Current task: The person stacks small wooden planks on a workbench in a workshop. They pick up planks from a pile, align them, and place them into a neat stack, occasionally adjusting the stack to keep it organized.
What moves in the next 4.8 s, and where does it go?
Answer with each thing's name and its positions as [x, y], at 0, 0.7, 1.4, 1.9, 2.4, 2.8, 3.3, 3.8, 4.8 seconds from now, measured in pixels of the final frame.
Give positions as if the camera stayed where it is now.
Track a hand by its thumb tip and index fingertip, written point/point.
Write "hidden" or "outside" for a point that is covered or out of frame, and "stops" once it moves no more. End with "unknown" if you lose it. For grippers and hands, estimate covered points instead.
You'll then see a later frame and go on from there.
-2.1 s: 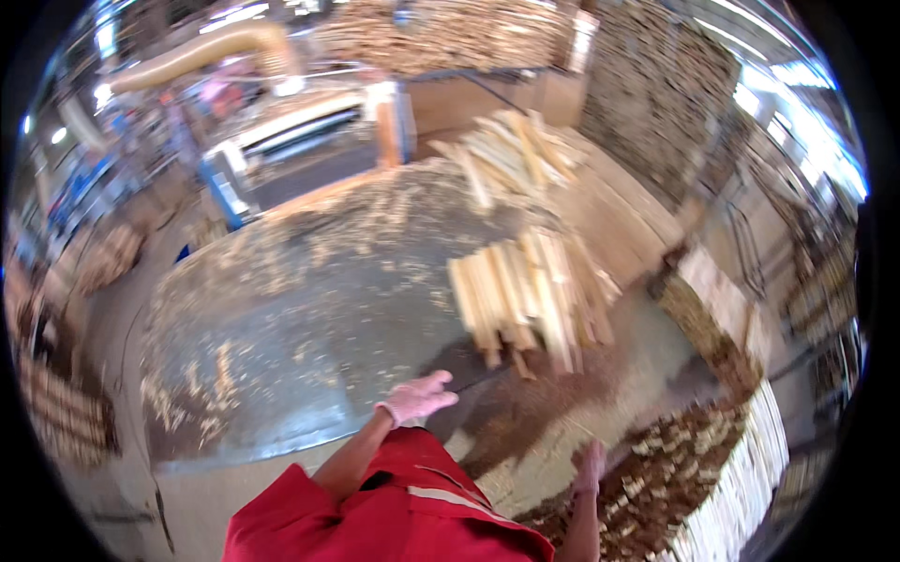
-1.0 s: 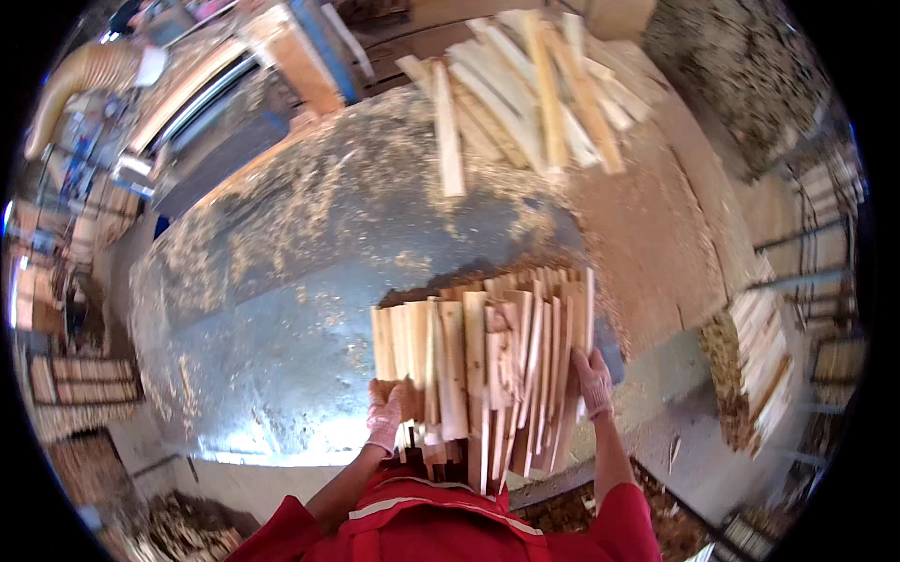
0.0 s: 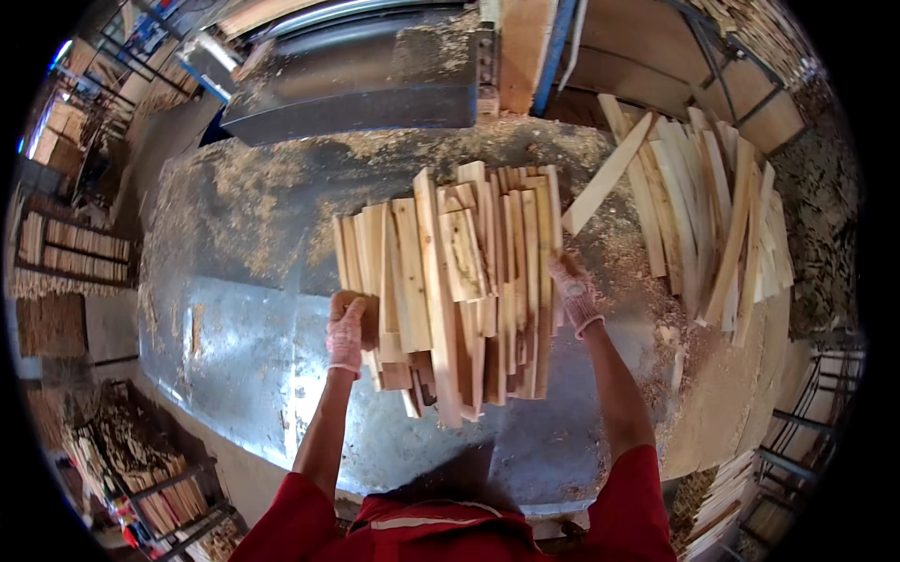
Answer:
long pale plank: [607, 173] [634, 166] [629, 197] stops
short wood offcuts: [463, 253] [436, 225] [506, 307] [657, 421] [650, 439] [650, 439] [650, 439] [650, 439] hidden
reddish plank: hidden hidden hidden hidden [512, 301] [518, 340] [563, 364] stops
brown plank: hidden hidden hidden hidden hidden hidden [515, 333] [614, 400] [667, 435]
orange-toned plank: hidden hidden hidden hidden hidden hidden hidden [459, 294] [457, 393]
left hand: [363, 303]/[359, 297] [469, 277]/[451, 227] [489, 391]/[470, 339] [499, 326]/[453, 283] [434, 300]/[398, 265] [415, 349]/[391, 320] [473, 381]/[442, 341] [431, 376]/[432, 356] [444, 457]/[443, 438]
right hand: [555, 258]/[551, 256] [612, 247]/[616, 229] [486, 352]/[497, 326] [631, 433]/[658, 417] [495, 321]/[529, 301] [516, 375]/[520, 364] [487, 334]/[493, 323] [599, 439]/[604, 430] [518, 347]/[539, 322]

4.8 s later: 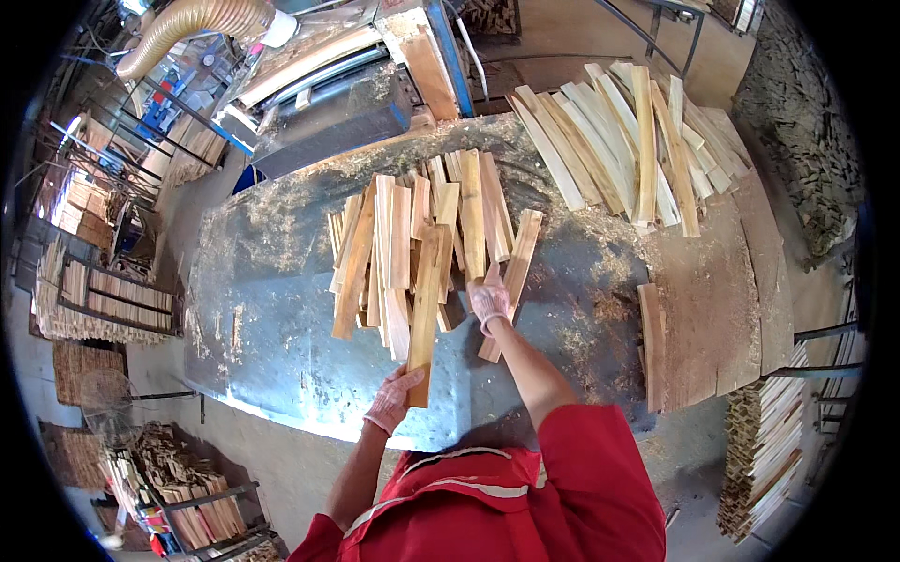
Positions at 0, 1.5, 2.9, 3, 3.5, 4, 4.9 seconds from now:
orange-toned plank: [423, 316] [456, 341] [297, 328] [288, 329] [281, 316] [284, 304] [281, 308]
pale plank with dark streak: [472, 218] [550, 303] [613, 152] hidden hidden hidden hidden
long white plank: [302, 98] [302, 98] [302, 98] [302, 98] [302, 98] [276, 207] [234, 295]
left hand: [418, 373]/[421, 364] [442, 392]/[445, 386] [309, 383]/[321, 374] [300, 375]/[313, 368] [293, 360]/[306, 347] [286, 343]/[299, 349] [290, 343]/[295, 333]
right hand: [476, 283]/[494, 264] [566, 364]/[555, 369] [628, 199]/[632, 197] [553, 198]/[560, 195] [301, 213]/[334, 194] [320, 245]/[326, 248] [297, 335]/[300, 335]

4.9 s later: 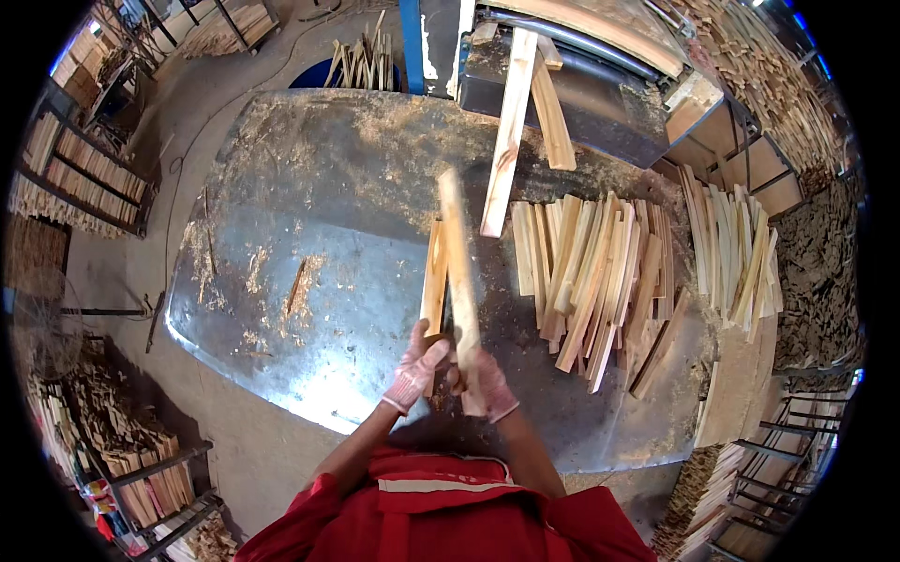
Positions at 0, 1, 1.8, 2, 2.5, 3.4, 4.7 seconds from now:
orange-toned plank: [433, 295] [262, 319] stops
long white plank: [460, 288] [430, 299] stops
tan plank: hidden [555, 252] [532, 268] [508, 287] [426, 308] [395, 284] [276, 263]
long tan plank: hidden [586, 286] [591, 307] [578, 291] [453, 301] [377, 311] [424, 312]
short tan plank: hidden hidden hidden hidden hidden [439, 295] [468, 314]
left hand: [439, 348]/[426, 327] [322, 311]/[305, 292] [516, 288]/[514, 282] [487, 320]/[485, 310] [413, 367]/[409, 342] [377, 336]/[379, 326] [404, 321]/[433, 328]
right hand: [478, 348]/[457, 340] [428, 359]/[438, 365] [588, 356]/[580, 346] [558, 361]/[570, 343] [449, 375]/[468, 354] [440, 336]/[455, 315] [466, 350]/[467, 338]

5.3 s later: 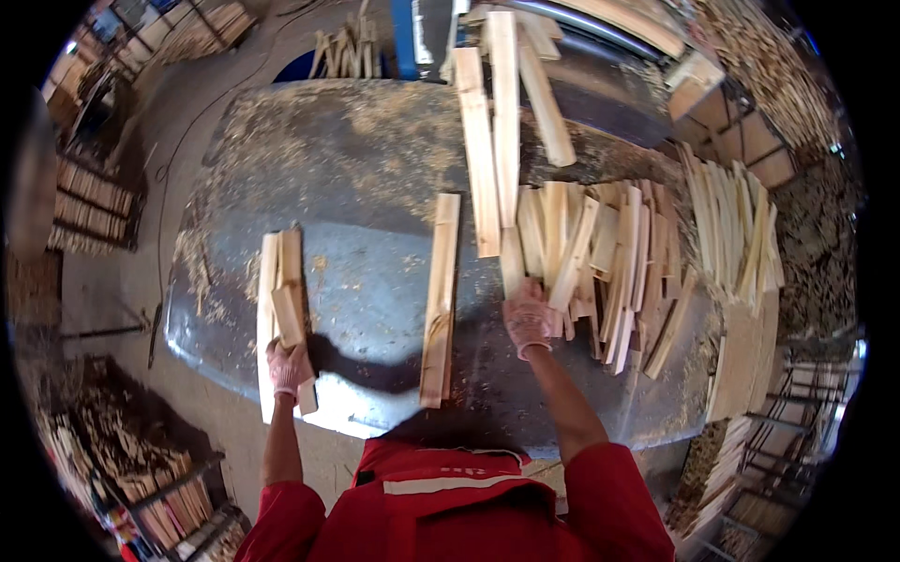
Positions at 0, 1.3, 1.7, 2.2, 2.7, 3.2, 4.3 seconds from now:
short tan plank: [288, 318] [270, 340] stops
knotty plank: hidden [422, 315] [431, 241] [437, 257] [442, 320] [453, 319] [383, 267]
narrow pale plank: hidden [510, 210] [501, 204] [504, 267] [591, 313] hidden hidden
left hand: [305, 345]/[296, 340] [428, 342]/[425, 320] [438, 269]/[435, 258] [444, 286]/[440, 274] [450, 344]/[457, 336] [463, 333]/[467, 318] [385, 299]/[392, 291]
right hand: [509, 298]/[528, 279] [453, 390]/[454, 364] [521, 277]/[531, 249] [499, 365]/[510, 344] [595, 402]/[595, 392] [634, 277]/[641, 252] [497, 333]/[495, 307]

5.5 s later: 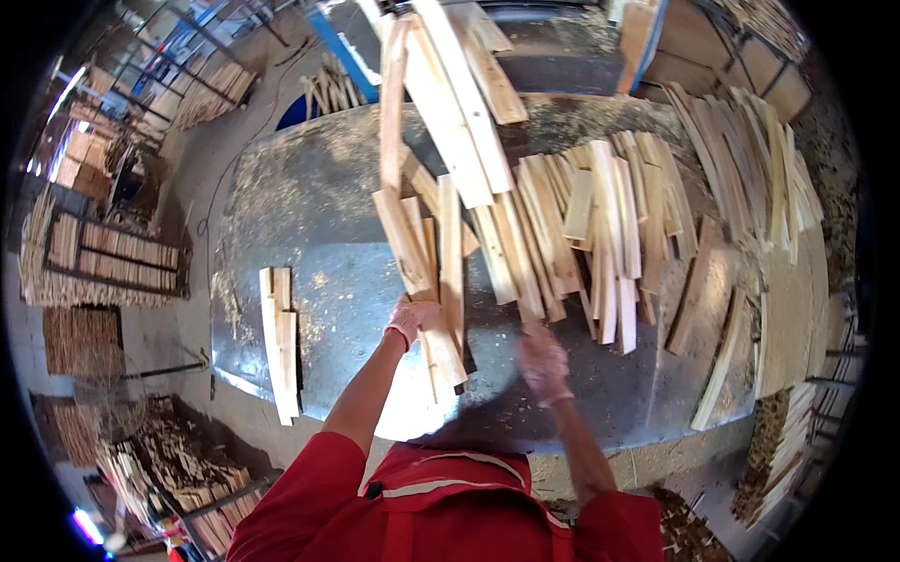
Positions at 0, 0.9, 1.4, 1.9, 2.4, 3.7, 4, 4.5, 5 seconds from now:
knotty plank: [419, 288] [357, 309] [359, 316] stops
long light-brown plank: [450, 260] [430, 309] [374, 277] [382, 279] [445, 295] [404, 285] [431, 307] [408, 291] [336, 296]
pale pinkish plank: hidden hidden hidden [437, 252] [517, 277] [730, 338] [756, 336] [759, 354] [759, 354]
short pinkish plank: hidden hidden hidden hidden hidden hidden [482, 260] [483, 252] [477, 340]
left hand: [437, 310]/[426, 296] [379, 324]/[346, 299] [348, 268]/[372, 263] [345, 255]/[365, 256] [400, 292]/[413, 275] [432, 334]/[403, 311] [450, 324]/[447, 320] [391, 311]/[408, 308] [303, 291]/[309, 292]
right hand: [523, 342]/[531, 322] [424, 362]/[415, 338] [452, 202]/[471, 174] [444, 322]/[468, 293] [491, 393]/[526, 368] [716, 388]/[725, 378] [741, 321]/[745, 306] [491, 293]/[495, 252] [489, 381]/[507, 355]

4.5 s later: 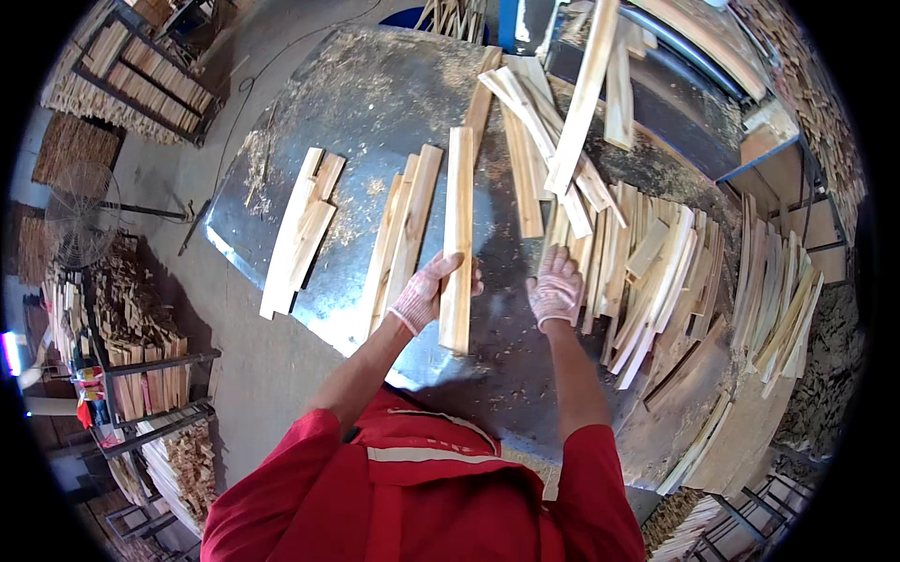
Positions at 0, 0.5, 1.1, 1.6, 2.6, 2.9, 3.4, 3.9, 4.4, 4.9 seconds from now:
long light-brown plank: [457, 239] [375, 210] [365, 59] stops
short pinkish plank: [554, 242] [510, 317] [493, 317] stops
long brown plank: [480, 101] [480, 101] [481, 101] [457, 98] [419, 245] [424, 256] [430, 257] [438, 258] stops
long golden plank: hidden [572, 100] [575, 85] [589, 112] [470, 247] [473, 244] [430, 222] [413, 224] stops
long white plank: hidden hidden [594, 81] [551, 138] [551, 138] [551, 138] [552, 127] [457, 175] [422, 186] [408, 192]
left hand: [458, 255]/[470, 258] [359, 190]/[364, 193] [484, 158]/[473, 130] [441, 119]/[467, 116] [399, 285]/[412, 296] [390, 318]/[391, 303] [417, 256]/[425, 253] [436, 271]/[429, 280] [422, 245]/[422, 246] [418, 256]/[420, 262]
right hand: [535, 280]/[559, 247] [493, 358]/[519, 342] [533, 175]/[578, 171] [584, 232]/[594, 222] [472, 306]/[460, 304] [463, 315]/[465, 310] [529, 228]/[562, 221] [431, 275]/[465, 264] [553, 216]/[566, 205] [519, 243]/[521, 245]

